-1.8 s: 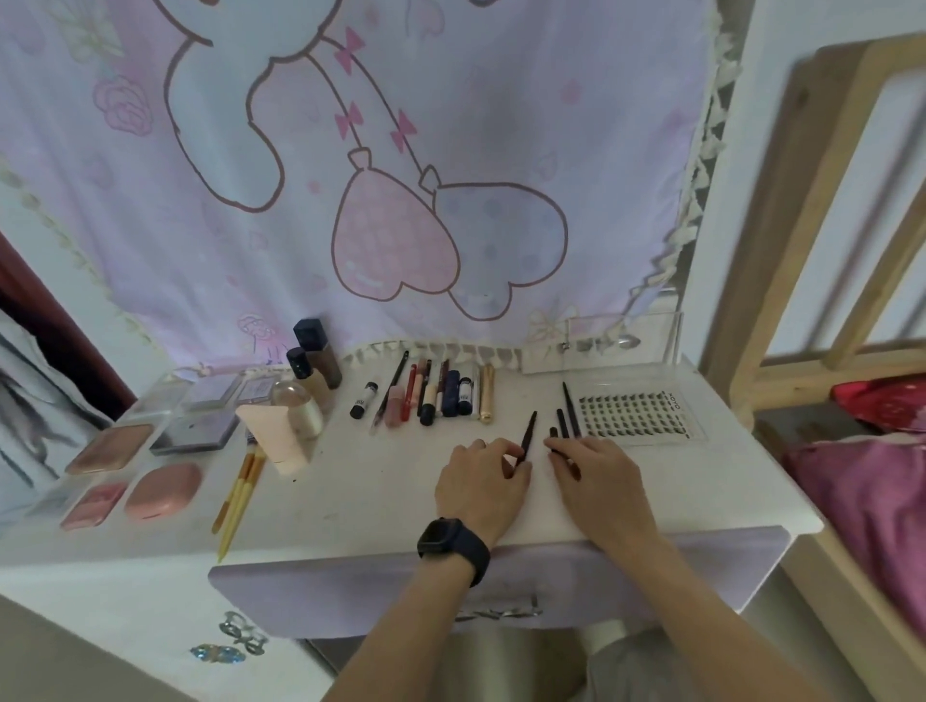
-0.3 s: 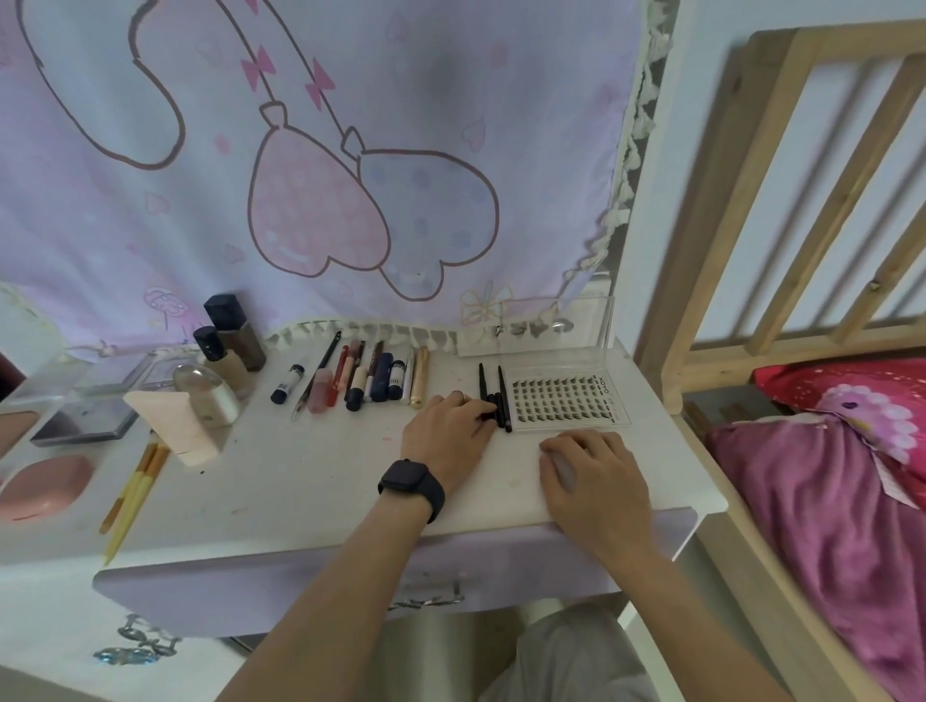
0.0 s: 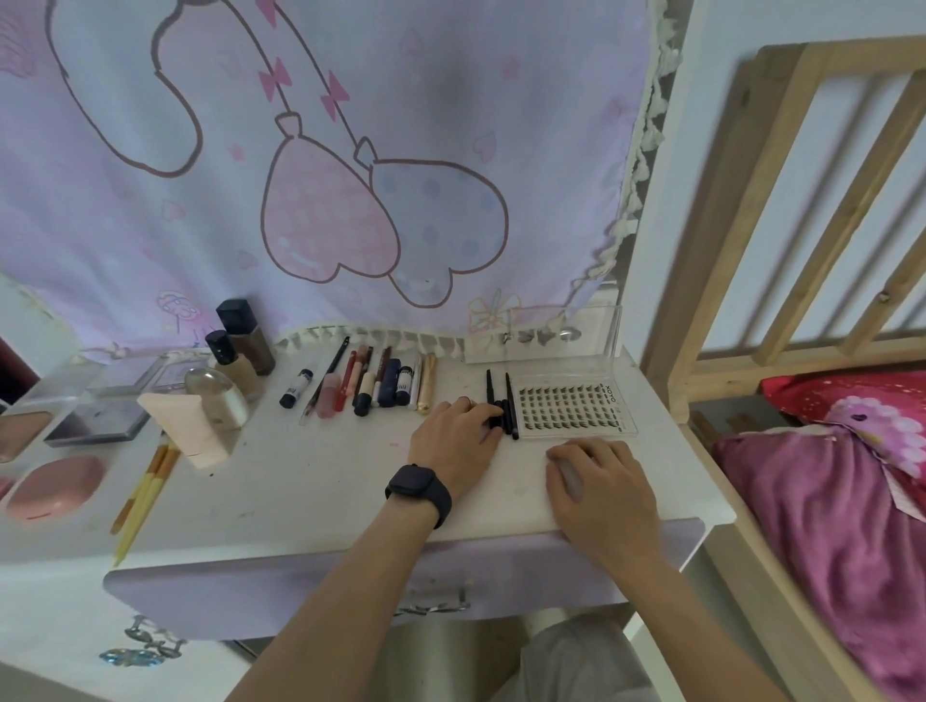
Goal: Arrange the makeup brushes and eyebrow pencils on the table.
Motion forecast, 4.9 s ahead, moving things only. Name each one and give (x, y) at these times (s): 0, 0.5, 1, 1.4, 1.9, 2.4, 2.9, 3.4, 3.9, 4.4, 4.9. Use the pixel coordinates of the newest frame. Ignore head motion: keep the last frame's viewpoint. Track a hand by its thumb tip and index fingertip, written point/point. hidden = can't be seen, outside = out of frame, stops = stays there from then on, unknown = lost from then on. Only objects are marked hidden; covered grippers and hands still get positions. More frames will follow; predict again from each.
gold mascara tube: (427, 384) (427, 384) (428, 404) (410, 441) (421, 464) (424, 466) (406, 410) (426, 459) (417, 459) stops
gold mascara cap with wand: hidden hidden hidden hidden hidden hidden (420, 462) (463, 451) (457, 454) stops
left hand: (496, 418)/(497, 403) (428, 409)/(421, 384) (446, 420)/(419, 421) (398, 445)/(403, 437) (390, 446)/(403, 470) (383, 426)/(400, 450) (415, 420)/(422, 422) (435, 459)/(434, 453) (428, 452)/(428, 451) stops
right hand: (556, 469)/(558, 459) (509, 482)/(508, 463) (505, 479)/(504, 460) (503, 481)/(505, 458) (448, 429)/(474, 479) (457, 446)/(469, 489) (466, 432)/(456, 458) (472, 422)/(484, 475) (467, 446)/(460, 444) (461, 439)/(461, 431) (463, 428)/(459, 456)

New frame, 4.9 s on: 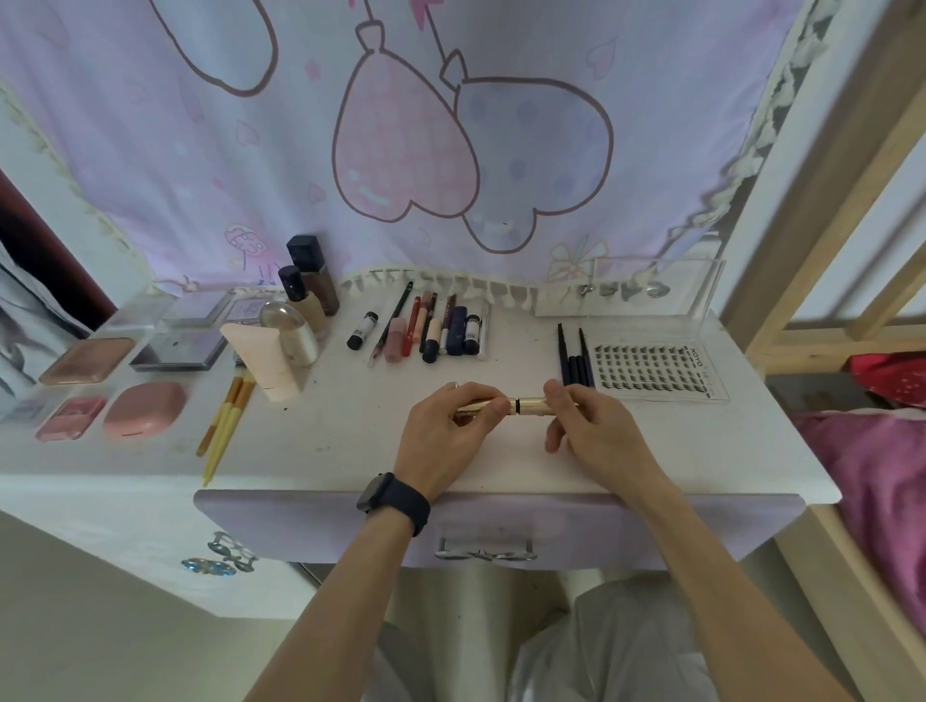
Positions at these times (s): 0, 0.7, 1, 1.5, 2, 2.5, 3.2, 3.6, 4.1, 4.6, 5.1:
gold mascara tube: (486, 408) (488, 406) (488, 405) (493, 407) (501, 412) (496, 415) (458, 374) (493, 355) (528, 349) (522, 355) (516, 354)
gold mascara cap with wand: (537, 407) (557, 397) (569, 392) (582, 391) (590, 393) (589, 398) (604, 367) (613, 368) (599, 373) (569, 371) (544, 356)
left hand: (501, 399)/(507, 400) (498, 393)/(504, 408) (495, 389)/(500, 408) (496, 387)/(497, 423) (500, 390)/(493, 436) (498, 390)/(482, 444) (443, 373)/(461, 407) (492, 367)/(495, 373) (544, 357)/(525, 368) (530, 372)/(528, 344) (524, 373)/(520, 349)
right hand: (547, 381)/(538, 409) (568, 395)/(558, 387) (582, 395)/(571, 382) (598, 391)/(586, 378) (609, 390)/(593, 377) (612, 385)/(594, 382) (615, 381)/(619, 381) (593, 386)/(602, 370) (581, 392)/(593, 370) (553, 388)/(560, 359) (531, 362)/(540, 347)

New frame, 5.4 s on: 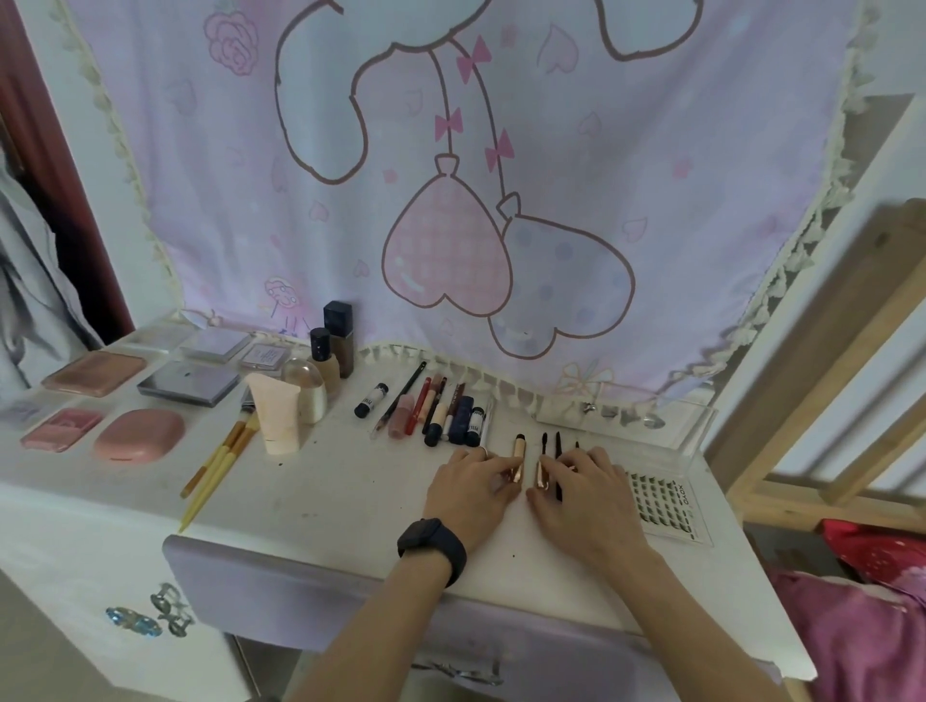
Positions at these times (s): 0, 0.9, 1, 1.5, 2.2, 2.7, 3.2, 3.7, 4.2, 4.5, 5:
gold mascara tube: (518, 457) (536, 460) (535, 460) hidden hidden hidden (537, 467) stops
slim silver mascara tube: (489, 424) (489, 424) (489, 424) (489, 424) (494, 429) (498, 433) (515, 513) (487, 523) (497, 526) (486, 522) (486, 525)
silver mascara cap with wand: hidden hidden hidden hidden hidden (481, 418) (492, 465) (535, 519) stops
left hand: (518, 477)/(518, 453) (533, 477)/(532, 463) (531, 476)/(532, 462) (424, 448)/(442, 422) (393, 456)/(402, 430) (396, 457)/(405, 441) (506, 490)/(514, 478) (508, 526)/(509, 512) (505, 507)/(513, 536) (496, 502)/(508, 528) (495, 504)/(509, 529)
right hand: (531, 486)/(540, 465) (549, 489)/(551, 472) (550, 487)/(552, 468) (509, 458)/(511, 435) (482, 437)/(493, 417) (512, 438)/(511, 455) (531, 534)/(519, 523) (558, 502)/(542, 512) (543, 504)/(548, 521) (549, 497)/(544, 519) (543, 504)/(536, 518)

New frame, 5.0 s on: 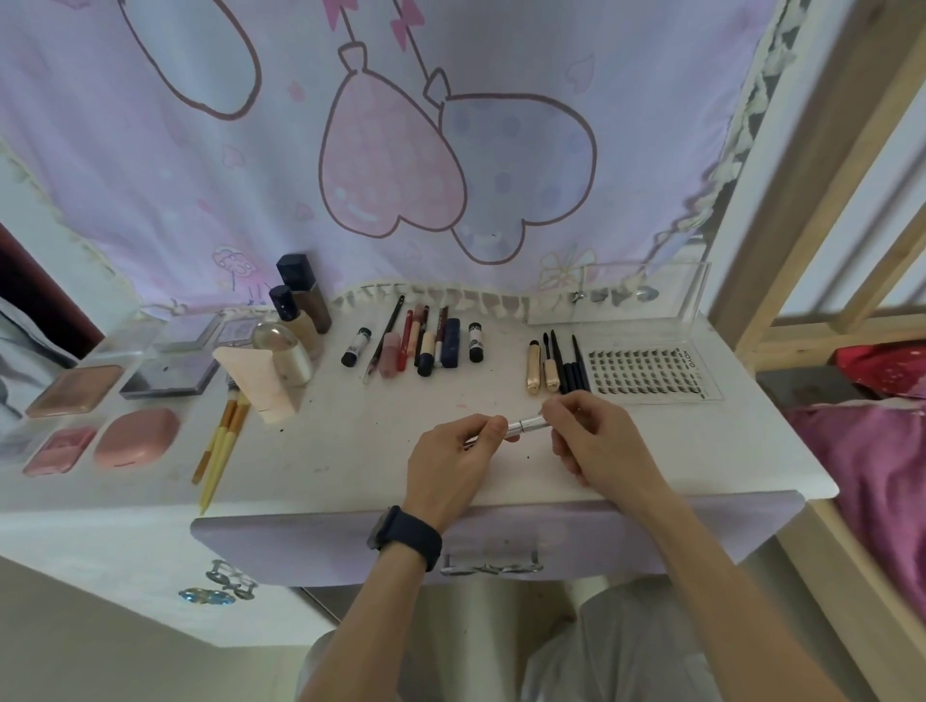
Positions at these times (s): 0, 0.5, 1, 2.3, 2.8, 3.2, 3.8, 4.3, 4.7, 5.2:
slim silver mascara tube: (492, 434) (494, 429) (494, 431) (498, 419) (473, 394) (479, 379) (487, 375) (460, 348) (499, 353) (499, 356)
silver mascara cap with wand: (537, 423) (541, 415) (540, 419) (601, 389) (593, 370) (573, 376) (563, 389) (579, 364) (578, 354) (550, 356)
left hand: (497, 413)/(516, 432) (494, 410)/(515, 428) (496, 410)/(516, 430) (479, 405)/(505, 429) (456, 395)/(472, 417) (472, 393)/(477, 386) (475, 383)/(485, 370) (454, 359)/(457, 353) (491, 355)/(488, 362) (505, 350)/(490, 369)
right hand: (545, 401)/(540, 416) (550, 411)/(541, 407) (547, 402)/(544, 399) (633, 388)/(615, 382) (609, 389)/(608, 379) (585, 393)/(584, 370) (577, 402)/(569, 382) (595, 373)/(578, 373) (592, 357)/(568, 362) (555, 355)/(556, 370)

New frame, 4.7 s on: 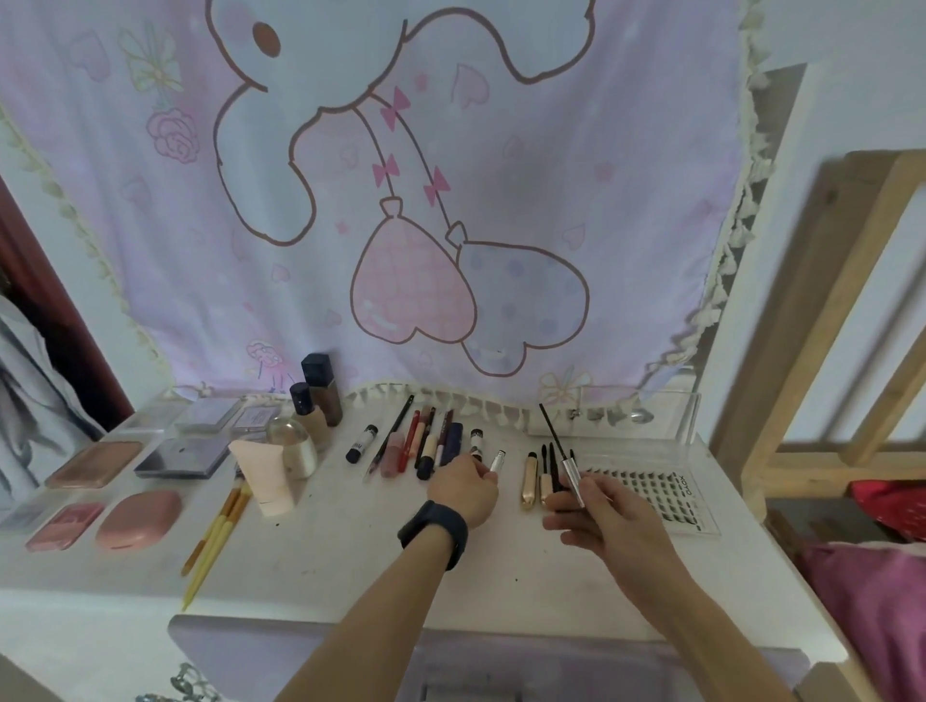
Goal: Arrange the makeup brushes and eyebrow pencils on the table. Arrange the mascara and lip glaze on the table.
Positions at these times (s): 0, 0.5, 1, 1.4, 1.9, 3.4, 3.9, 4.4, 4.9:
silver mascara cap with wand: (572, 475) (546, 472) (502, 475) (500, 480) (516, 484) stops
white lip glaze tube: (476, 444) (476, 444) (476, 444) (476, 444) (476, 444) hidden (473, 474) (501, 509) (492, 518)
black lip glaze applicator cap: hidden hidden hidden hidden hidden hidden (498, 473) (487, 496) (492, 494)
left hand: (489, 466)/(485, 473) (503, 462)/(487, 480) (487, 477)/(482, 485) (488, 472)/(480, 479) (510, 489)/(509, 466) (480, 447)/(471, 443) (445, 469)/(461, 464) (489, 506)/(491, 493) (490, 512)/(494, 497)
right hand: (583, 480)/(560, 483) (549, 474)/(550, 488) (507, 472)/(521, 478) (503, 470)/(522, 478) (588, 547)/(609, 518) (563, 563)/(569, 554) (575, 547)/(575, 538) (504, 519)/(511, 519) (522, 521)/(515, 526)

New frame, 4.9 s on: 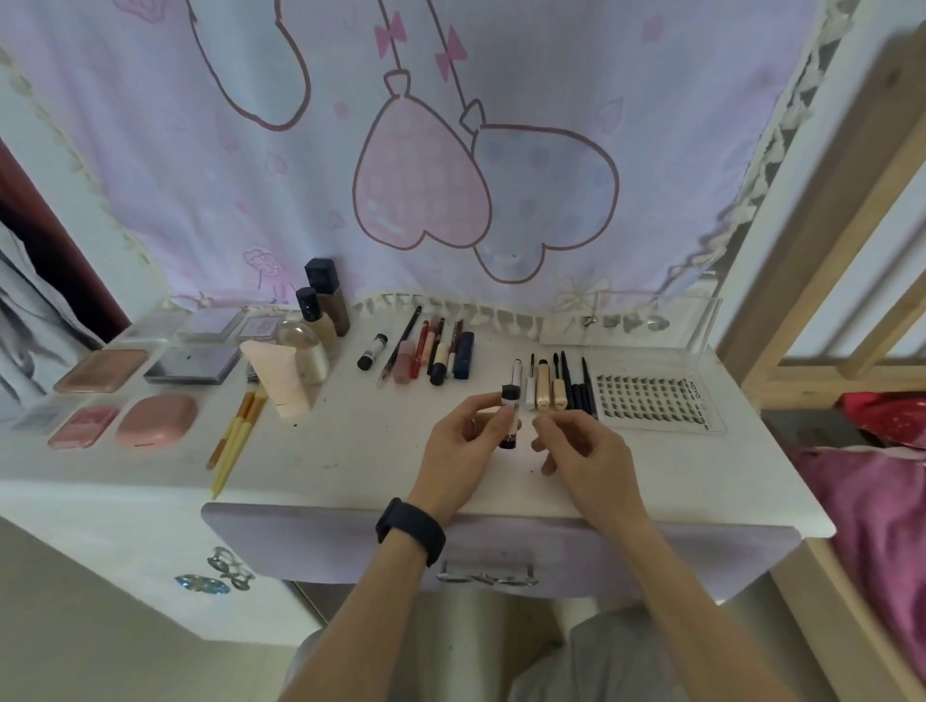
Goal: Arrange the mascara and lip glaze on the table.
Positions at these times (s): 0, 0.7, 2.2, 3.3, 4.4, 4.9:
white lip glaze tube: (509, 415) (516, 439) (516, 431) (497, 413) (508, 386) (602, 423)
black lip glaze applicator cap: (511, 392) (533, 439) (540, 429) (543, 414) (631, 412) (627, 425)
left hand: (509, 408)/(512, 395) (495, 409)/(490, 458) (488, 404)/(489, 455) (476, 390)/(496, 447) (511, 390)/(514, 395) (610, 422)/(597, 426)
right hand: (540, 417)/(533, 422) (541, 414)/(546, 471) (531, 437)/(536, 408) (545, 420)/(541, 399) (628, 424)/(628, 408) (621, 434)/(625, 426)

